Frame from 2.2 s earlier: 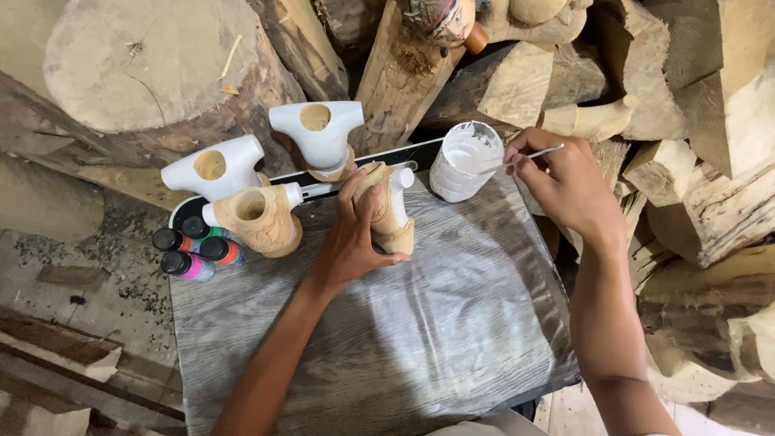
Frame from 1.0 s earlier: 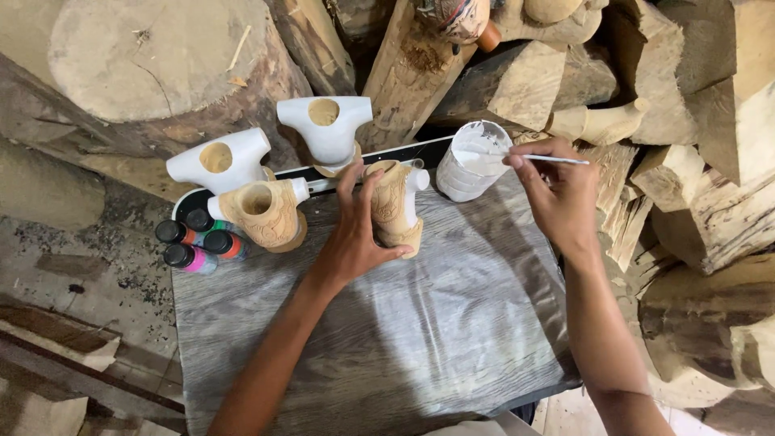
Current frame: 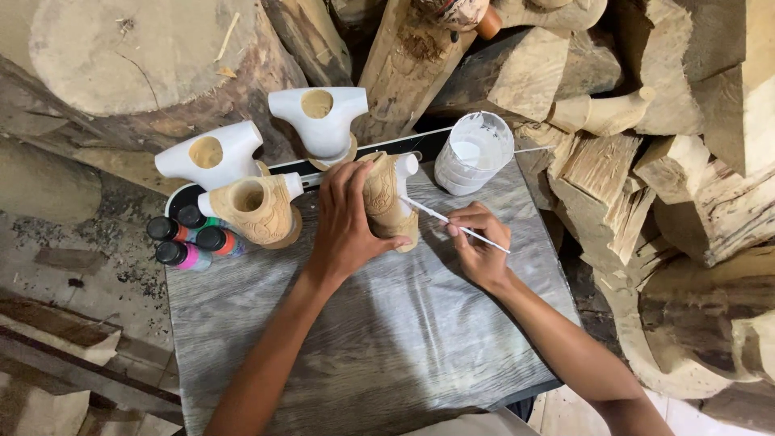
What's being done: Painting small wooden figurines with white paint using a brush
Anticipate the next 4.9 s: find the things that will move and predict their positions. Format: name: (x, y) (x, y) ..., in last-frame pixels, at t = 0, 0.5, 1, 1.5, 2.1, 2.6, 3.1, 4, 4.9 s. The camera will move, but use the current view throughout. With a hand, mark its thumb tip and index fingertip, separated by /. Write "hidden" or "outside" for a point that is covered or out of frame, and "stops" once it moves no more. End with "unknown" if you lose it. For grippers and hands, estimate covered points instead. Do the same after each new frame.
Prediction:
thin white paintbrush: (455, 225) (453, 228) (450, 237) (459, 235) (443, 250) (447, 248) (456, 227) (458, 221) (463, 224)
right hand: (447, 224)/(452, 222) (447, 226)/(449, 226) (440, 237)/(441, 237) (451, 232)/(455, 234) (428, 248)/(438, 256) (433, 248)/(439, 251) (449, 226)/(452, 225) (447, 220)/(450, 223) (451, 221)/(456, 224)

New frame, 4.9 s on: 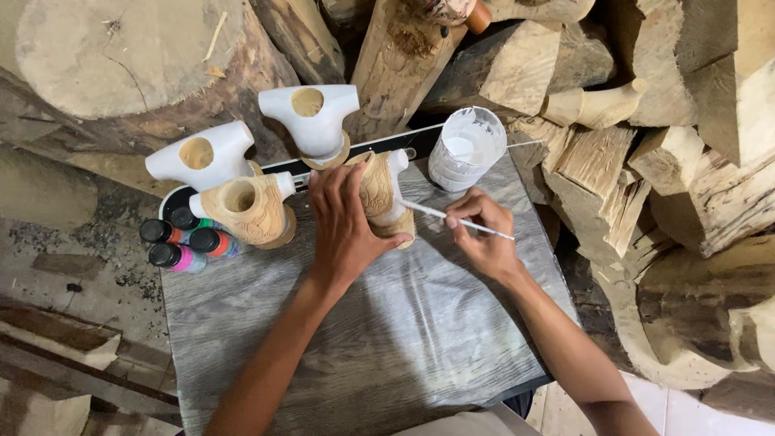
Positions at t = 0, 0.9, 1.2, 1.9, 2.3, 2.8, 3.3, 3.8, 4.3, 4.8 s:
thin white paintbrush: (457, 219) (437, 241) (440, 248) (445, 238) (448, 243) (459, 228) (456, 226) (461, 221) (458, 208) (437, 226)
right hand: (444, 217)/(449, 220) (429, 239)/(431, 240) (426, 247)/(427, 249) (435, 239)/(433, 238) (432, 239)/(433, 237) (448, 225)/(449, 224) (447, 223)/(448, 221) (453, 219)/(454, 217) (440, 211)/(440, 203) (427, 234)/(424, 229)

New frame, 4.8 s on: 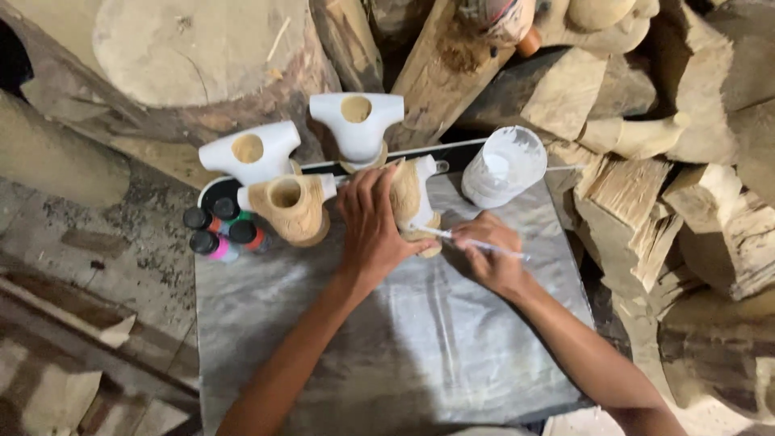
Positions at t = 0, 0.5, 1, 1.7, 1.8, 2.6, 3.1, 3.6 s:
thin white paintbrush: (470, 241) (478, 234) (478, 232) (465, 249) (480, 231) (491, 219) (480, 217) (480, 215)
right hand: (459, 247)/(456, 242) (463, 235)/(461, 230) (465, 232)/(462, 226) (455, 253)/(444, 247) (466, 235)/(458, 228) (477, 221)/(473, 214) (464, 217)/(458, 213) (471, 217)/(463, 211)

